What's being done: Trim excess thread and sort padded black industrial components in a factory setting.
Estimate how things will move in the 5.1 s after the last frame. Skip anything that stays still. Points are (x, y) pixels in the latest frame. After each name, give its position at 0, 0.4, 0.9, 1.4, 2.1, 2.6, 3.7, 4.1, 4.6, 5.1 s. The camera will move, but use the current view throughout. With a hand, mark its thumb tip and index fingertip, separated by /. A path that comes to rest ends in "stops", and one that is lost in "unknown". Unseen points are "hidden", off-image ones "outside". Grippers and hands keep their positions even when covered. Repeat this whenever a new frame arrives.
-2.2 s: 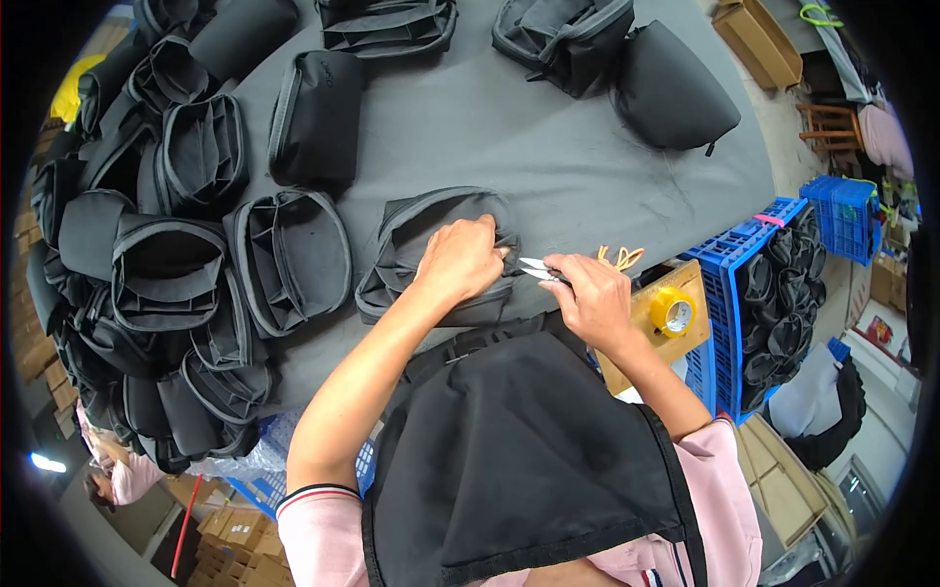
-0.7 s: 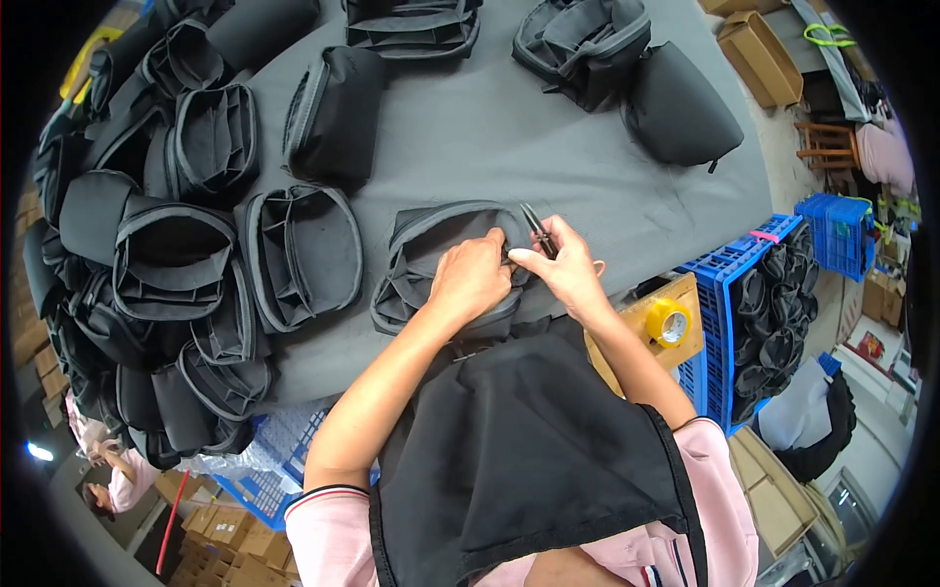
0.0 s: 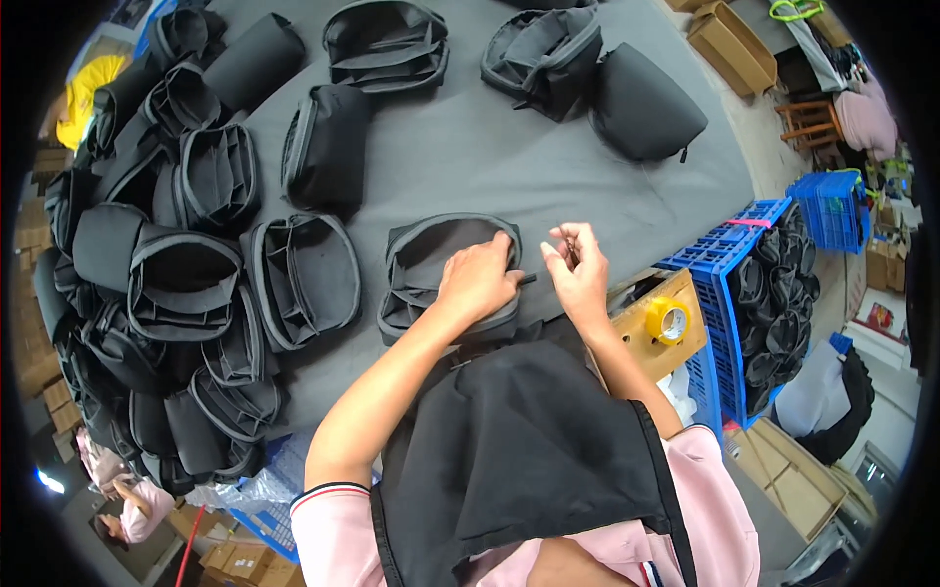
black zippered pouch: (448, 277) (460, 306) (462, 314) (462, 314) (469, 319) (287, 371) hidden hidden hidden hidden
thread snips with orange cord: (568, 251) (535, 277) (535, 287) (535, 322) (562, 326) (536, 262) (572, 257) (645, 224) (647, 81) (579, 46)
left hand: (521, 279)/(501, 259) (497, 303)/(495, 273) (502, 307)/(501, 282) (481, 277)/(489, 273) (487, 283)/(480, 296) (223, 356)/(233, 360) unknown
right hand: (536, 250)/(549, 238) (527, 285)/(534, 260) (526, 290)/(526, 272) (534, 331)/(534, 308) (555, 327)/(558, 311) (536, 270)/(532, 252) (541, 265)/(539, 272) (619, 227)/(610, 239) (636, 79)/(617, 85) (559, 49)/(564, 61)

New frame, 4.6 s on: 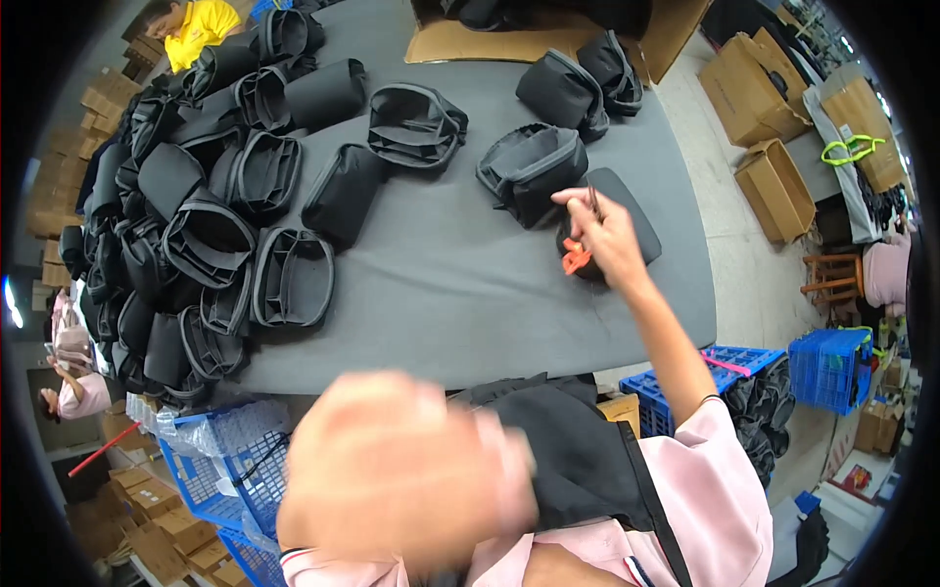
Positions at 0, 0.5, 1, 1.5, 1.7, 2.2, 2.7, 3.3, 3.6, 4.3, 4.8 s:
black zippered pouch: (532, 172) (519, 169) (425, 320) (427, 349) (405, 347) (404, 335) (410, 335) (414, 336) (414, 329) (417, 324) (428, 317)
thread snips with orange cord: (595, 205) (555, 166) (511, 328) (495, 293) (482, 309) (490, 318) (484, 317) (483, 321) (498, 314) (472, 346) (485, 328)
left hand: (479, 418)/(508, 423) (410, 437)/(422, 433) (458, 335)/(455, 329) (476, 347)/(460, 341) (453, 334)/(440, 341) (433, 321)/(435, 326) (444, 322)/(439, 322) (451, 323)/(443, 325) (449, 317)/(447, 323) (449, 311)/(446, 325) (457, 336)/(442, 319)
right hand: (583, 202)/(569, 205) (535, 165)/(540, 176) (498, 324)/(487, 324) (477, 315)/(482, 315) (459, 335)/(465, 333) (466, 332)/(467, 319) (490, 326)/(485, 308) (490, 327)/(486, 314) (489, 325)/(488, 311) (480, 351)/(476, 338) (476, 334)/(469, 324)

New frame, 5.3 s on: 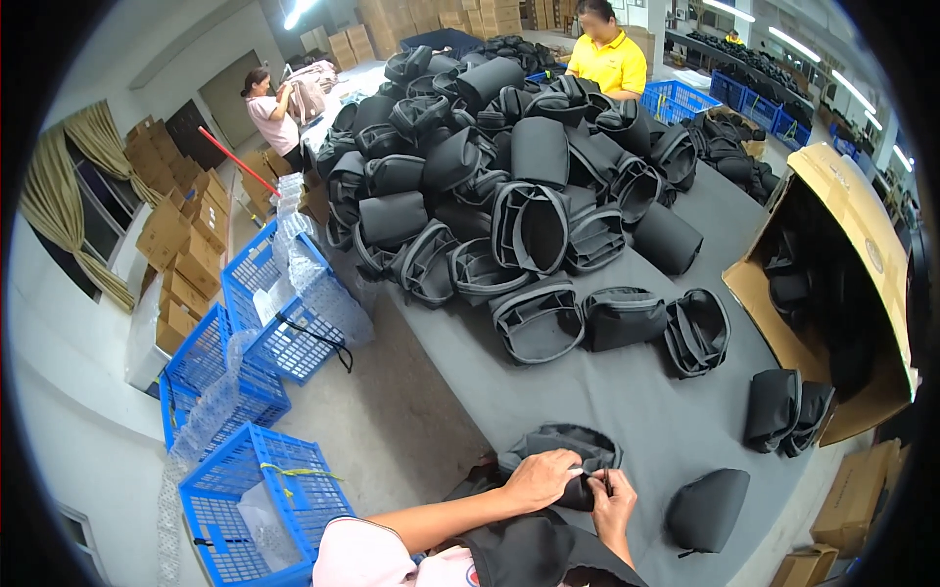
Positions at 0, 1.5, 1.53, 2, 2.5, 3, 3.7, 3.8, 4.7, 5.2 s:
black zippered pouch: (564, 461) (551, 480) (553, 482) (550, 461) (564, 474) (559, 461) (552, 467) (551, 467) (549, 470) (540, 468)
thread snips with orange cord: (593, 475) (591, 505) (591, 507) (612, 491) (602, 515) (604, 507) (614, 503) (615, 502) (624, 488) (616, 487)
left hand: (576, 474)/(575, 463) (565, 528)/(564, 529) (565, 530)/(565, 531) (582, 497)/(583, 493) (581, 515)/(583, 504) (580, 509)/(582, 498) (589, 508)/(590, 499) (589, 508)/(590, 499) (584, 513)/(586, 503) (578, 500)/(570, 506)
right hand: (596, 484)/(597, 481) (582, 504)/(590, 504) (581, 506)/(590, 505) (609, 493)/(614, 487) (601, 522)/(610, 510) (606, 508)/(611, 502) (606, 503)/(613, 493) (606, 502)/(613, 491) (607, 488)/(610, 490) (598, 488)/(601, 489)

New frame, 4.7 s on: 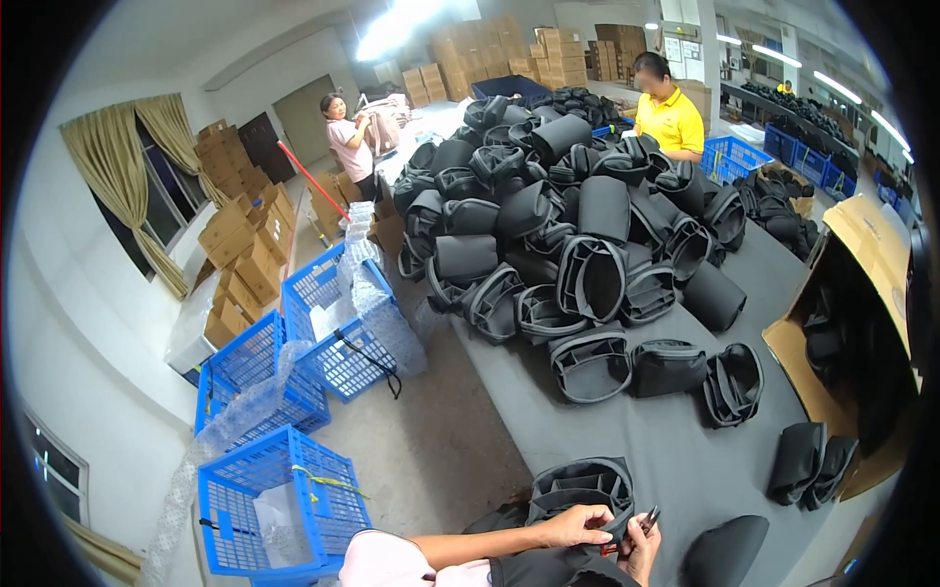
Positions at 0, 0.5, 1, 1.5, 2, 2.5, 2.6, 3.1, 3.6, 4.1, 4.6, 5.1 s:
left hand: (609, 539)/(612, 531) (606, 526)/(597, 533) (606, 511)/(604, 535) (613, 520)/(607, 536) (608, 521)/(607, 536) (605, 524)/(602, 536) (604, 526)/(603, 537) (603, 522)/(593, 540) (607, 523)/(601, 541) (606, 524)/(600, 542) (610, 524)/(601, 543) (605, 522)/(591, 539)
right hand: (633, 520)/(636, 523) (626, 518)/(628, 520) (621, 524)/(622, 526) (627, 531)/(628, 532) (626, 531)/(627, 533) (624, 530)/(623, 535) stops

